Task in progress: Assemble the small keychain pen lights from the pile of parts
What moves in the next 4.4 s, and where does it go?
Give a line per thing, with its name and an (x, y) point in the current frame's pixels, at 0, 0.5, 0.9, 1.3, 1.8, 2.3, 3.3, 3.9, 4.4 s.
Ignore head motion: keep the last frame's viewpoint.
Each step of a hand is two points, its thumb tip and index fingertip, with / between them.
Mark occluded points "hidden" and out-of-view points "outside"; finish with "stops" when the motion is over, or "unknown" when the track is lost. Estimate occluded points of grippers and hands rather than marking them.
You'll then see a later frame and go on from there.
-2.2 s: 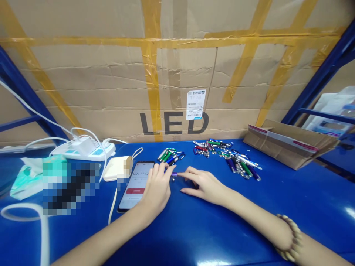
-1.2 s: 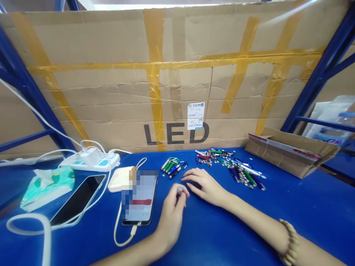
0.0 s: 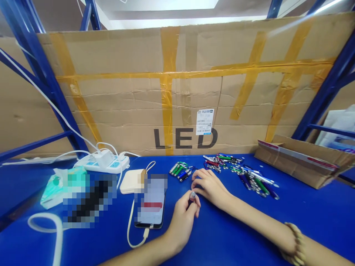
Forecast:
purple pen light barrel: (192, 197) (195, 201) (195, 203) (196, 207) (195, 203) (195, 204) (195, 204) (187, 198) (192, 202)
silver button battery: hidden hidden hidden hidden hidden hidden hidden (225, 175) (201, 197)
left hand: (197, 203)/(198, 206) (198, 206)/(201, 210) (199, 206)/(201, 211) (201, 209)/(207, 214) (199, 205)/(202, 211) (199, 205)/(202, 212) (199, 205)/(202, 211) (192, 192)/(199, 198) (196, 198)/(202, 206)
right hand: (191, 189)/(192, 189) (204, 194)/(200, 195) (206, 201)/(201, 203) (204, 206)/(201, 207) (216, 178)/(214, 165) (220, 173)/(219, 169) (223, 174)/(221, 168) (224, 173)/(227, 173) (205, 196)/(203, 195)

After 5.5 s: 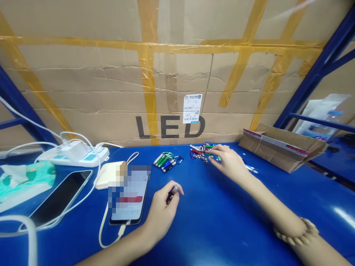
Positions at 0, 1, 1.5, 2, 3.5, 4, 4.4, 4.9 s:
silver button battery: hidden (210, 161) (182, 188) hidden hidden hidden hidden hidden
left hand: (179, 190)/(182, 197) (180, 191)/(183, 198) (182, 193)/(185, 198) (181, 192)/(185, 197) (182, 193)/(186, 197) stops
right hand: (208, 158)/(205, 154) (211, 161)/(212, 162) (185, 189)/(182, 189) (185, 195)/(180, 192) (189, 173)/(183, 174) (187, 180)/(185, 177) (186, 180)/(184, 176) (187, 182)/(188, 178)

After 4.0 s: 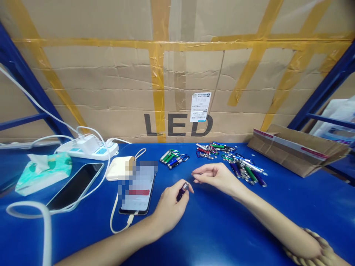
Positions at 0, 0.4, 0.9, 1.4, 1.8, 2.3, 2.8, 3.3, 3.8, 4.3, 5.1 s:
purple pen light barrel: (182, 192) (182, 192) (182, 193) (186, 194) (187, 192) (187, 194) (192, 202) (188, 193) (187, 199) stops
silver end cap with ring: hidden hidden (197, 178) (192, 187) (193, 188) (194, 190) (195, 189) (195, 188) (195, 191) stops
left hand: (187, 190)/(192, 194) (187, 192)/(192, 195) (189, 192)/(191, 197) (191, 192)/(195, 195) (189, 190)/(194, 192) (191, 195)/(197, 195) (192, 201)/(194, 206) (191, 194)/(194, 199) (194, 196)/(193, 203) stops
right hand: (194, 177)/(192, 174) (193, 177)/(190, 173) (194, 178)/(194, 175) (193, 186)/(192, 186) (194, 186)/(194, 188) (194, 188)/(193, 190) (194, 200)/(206, 215) (193, 183)/(202, 202) (231, 153)/(229, 150) (257, 143)/(254, 142) (257, 156)/(256, 157)

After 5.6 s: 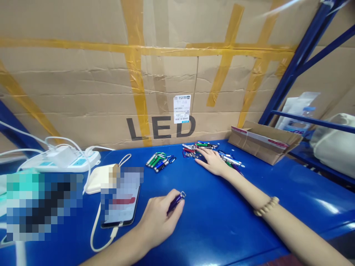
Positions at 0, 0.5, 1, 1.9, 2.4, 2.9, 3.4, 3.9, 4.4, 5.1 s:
purple pen light barrel: (175, 202) (176, 202) (175, 203) (163, 193) (161, 193) (159, 189) stops
purple carabiner clip: hidden hidden hidden (177, 189) (173, 193) (174, 207) (180, 183) (175, 196) (175, 189) (176, 192)
silver end cap with ring: (183, 194) (183, 195) (183, 195) (168, 185) (165, 184) (161, 181) (160, 180) (161, 180) (160, 180) (158, 181)
left hand: (182, 200)/(181, 205) (182, 200)/(182, 206) (181, 200)/(182, 206) (172, 186)/(167, 198) (169, 186)/(166, 198) (166, 181)/(164, 194) (169, 183)/(163, 192) (170, 183)/(164, 191) unknown
right hand: (196, 158)/(196, 148) (197, 158)/(198, 152) (203, 154)/(205, 156) (176, 182)/(175, 183) (178, 200)/(169, 190) (176, 218)/(171, 202) (183, 186)/(177, 184) (171, 191)/(170, 195) (175, 195)/(167, 184) (174, 196)/(170, 197)

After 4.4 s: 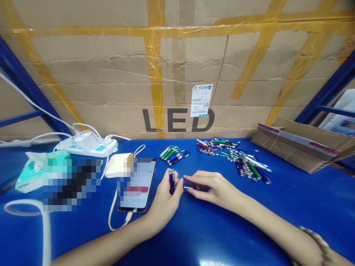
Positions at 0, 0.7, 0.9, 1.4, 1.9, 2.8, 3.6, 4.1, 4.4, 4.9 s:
purple pen light barrel: (173, 183) (172, 184) (169, 182) (170, 184) (175, 183) (171, 183) (174, 185) (175, 187) (176, 185) (184, 186)
purple carabiner clip: (190, 185) (190, 188) (191, 184) (195, 174) (188, 187) (185, 185) (186, 190) (188, 189) (188, 183) (190, 179)
silver end cap with ring: (174, 174) (172, 174) (168, 172) (169, 174) (173, 174) (169, 173) (174, 176) (176, 179) (176, 180) (189, 181)
right hand: (190, 192)/(180, 179) (189, 193)/(184, 192) (188, 190)/(182, 181) (191, 176)/(182, 177) (194, 191)/(188, 190) (189, 193)/(180, 183) (186, 195)/(184, 193) (186, 194)/(189, 203) (190, 185)/(190, 191) (195, 182)/(190, 184)

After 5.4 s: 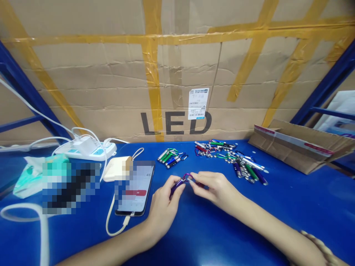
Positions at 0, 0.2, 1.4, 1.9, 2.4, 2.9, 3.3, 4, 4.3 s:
red pen light barrel: hidden hidden hidden (205, 183) (190, 203) (189, 209) (186, 204) (180, 189) (181, 192)
silver button battery: hidden hidden hidden hidden hidden hidden (210, 158) (190, 180) (191, 186)
right hand: (192, 182)/(188, 183) (200, 166)/(194, 159) (229, 153)/(224, 149) (224, 153)/(220, 150) (214, 159)/(210, 154) (210, 158)/(208, 156) (211, 158)/(211, 159) (193, 179)/(191, 180) (194, 187)/(191, 187)

